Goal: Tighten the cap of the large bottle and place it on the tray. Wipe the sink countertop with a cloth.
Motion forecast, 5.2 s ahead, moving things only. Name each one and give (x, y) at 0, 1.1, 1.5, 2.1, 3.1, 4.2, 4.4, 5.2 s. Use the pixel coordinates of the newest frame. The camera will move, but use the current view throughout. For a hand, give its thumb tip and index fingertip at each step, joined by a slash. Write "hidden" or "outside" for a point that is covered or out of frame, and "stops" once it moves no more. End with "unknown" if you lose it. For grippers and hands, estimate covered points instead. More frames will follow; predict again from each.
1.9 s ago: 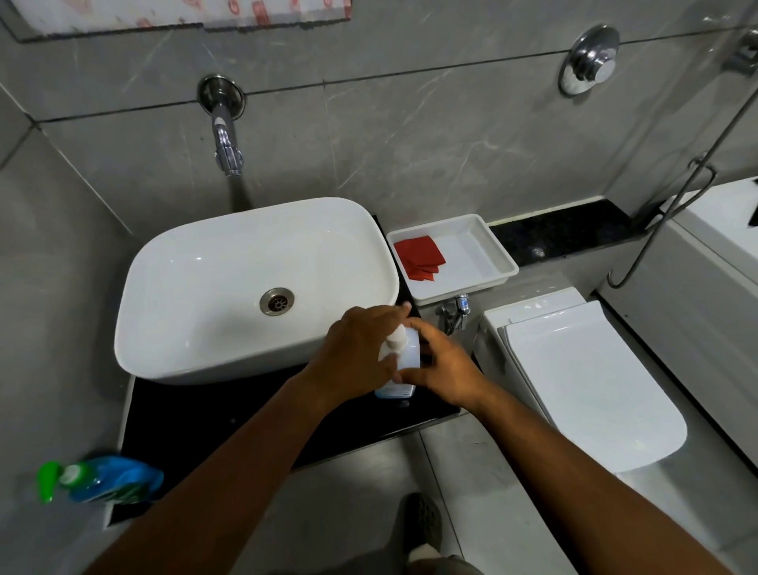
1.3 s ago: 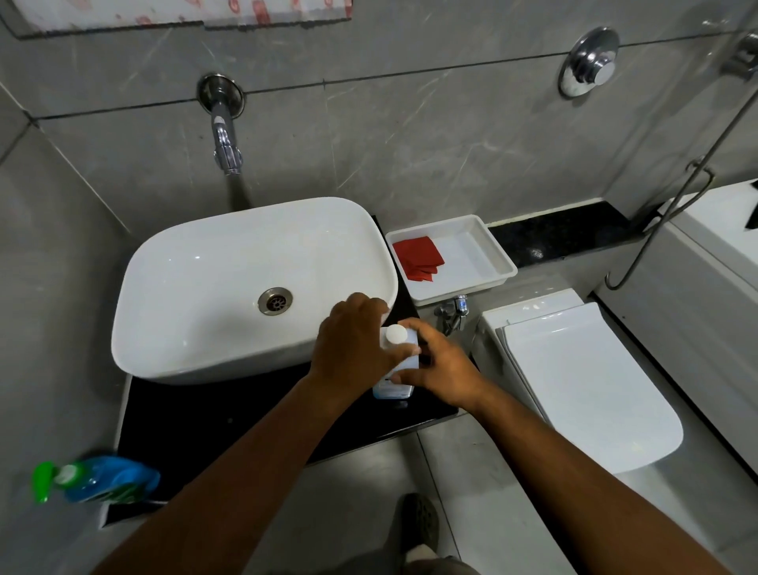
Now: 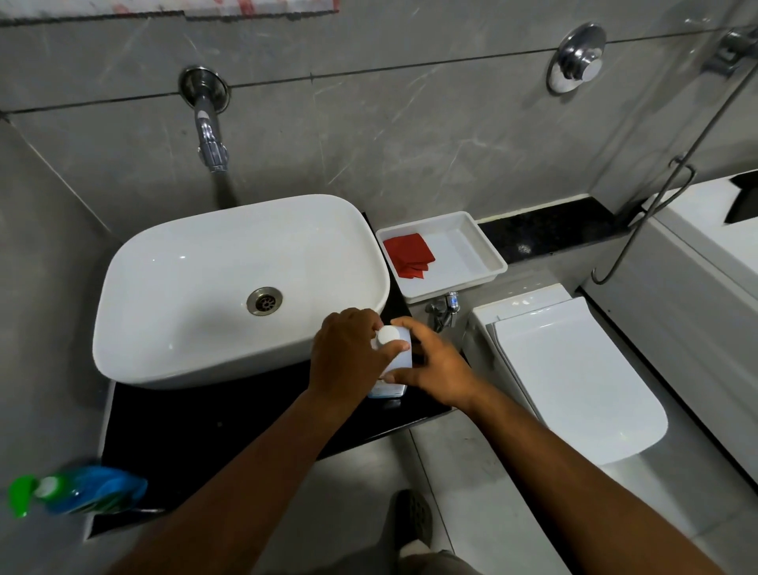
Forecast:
large translucent bottle with white cap: (392, 364) (396, 356) (487, 274) (463, 242) (456, 216) stops
red cloth: (409, 255) (409, 255) (409, 255) (409, 255) (409, 255) (401, 239) (414, 244) (390, 368)
left hand: (405, 342)/(377, 325) (400, 349)/(378, 319) (462, 338)/(440, 292) (457, 303)/(428, 267) (450, 298)/(420, 270) (448, 298)/(418, 271) (450, 297)/(418, 266) (297, 422)/(256, 403)
right hand: (386, 376)/(391, 324) (400, 380)/(400, 329) (490, 288)/(501, 242) (467, 249)/(468, 222) (447, 209)/(463, 194) (394, 252)/(392, 241) (422, 247)/(417, 239) (378, 364)/(395, 337)

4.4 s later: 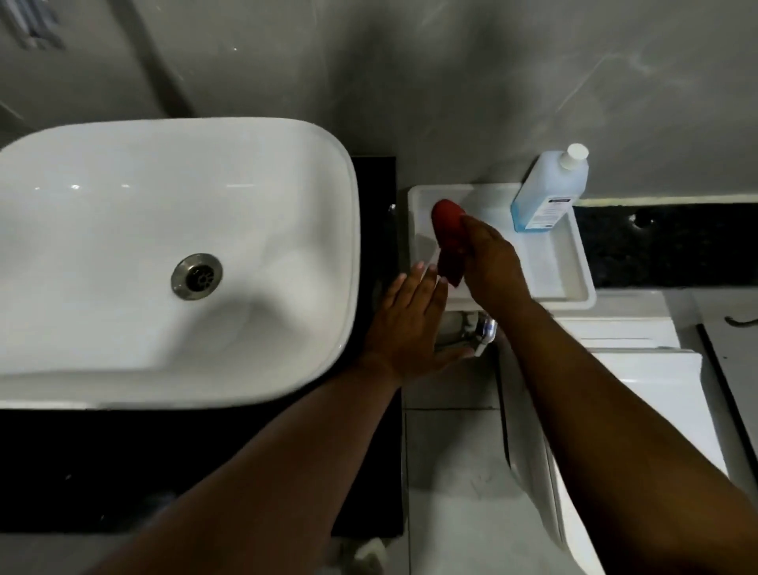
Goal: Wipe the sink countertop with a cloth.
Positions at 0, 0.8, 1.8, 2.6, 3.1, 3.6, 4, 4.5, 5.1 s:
red cloth: (449, 235) (332, 440) (197, 451) (205, 446) (334, 447) (255, 502) (272, 448) (176, 462) (129, 458)
left hand: (472, 345)/(442, 275) (159, 497)/(144, 424) (73, 470)/(83, 418) (68, 482)/(78, 428) (73, 472)/(88, 416) (69, 470)/(83, 414) (73, 466)/(79, 417) (188, 477)/(175, 403) (192, 443)/(138, 416)
right hand: (460, 244)/(459, 224) (308, 438)/(360, 388) (163, 451)/(210, 407) (175, 448)/(218, 406) (305, 446)/(359, 415) (242, 513)/(265, 448) (232, 433)/(295, 409) (263, 470)/(321, 421) (290, 466)/(334, 414)

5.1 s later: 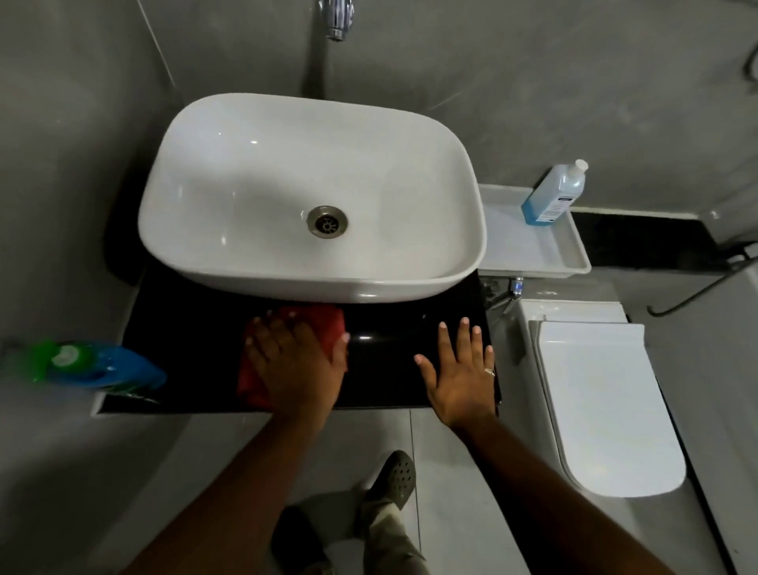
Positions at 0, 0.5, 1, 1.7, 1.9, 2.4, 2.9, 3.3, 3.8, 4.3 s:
red cloth: (296, 350) (241, 355) (269, 364) (253, 358) (334, 353) (348, 361) (455, 349) (541, 323) (550, 239) (479, 207)
left hand: (344, 341)/(290, 324) (286, 334)/(229, 321) (297, 369)/(267, 327) (291, 338)/(242, 313) (375, 339)/(328, 310) (281, 356)/(260, 333) (377, 380)/(370, 339) (478, 358)/(478, 318) (528, 280)/(511, 241) (523, 274)/(506, 241)
right hand: (423, 355)/(445, 324) (426, 357)/(444, 323) (425, 355)/(444, 325) (425, 356)/(443, 325) (426, 356)/(445, 324) (310, 360)/(340, 321) (426, 364)/(461, 332) (559, 315)/(550, 316) (567, 226)/(559, 230) (470, 216)/(479, 200)

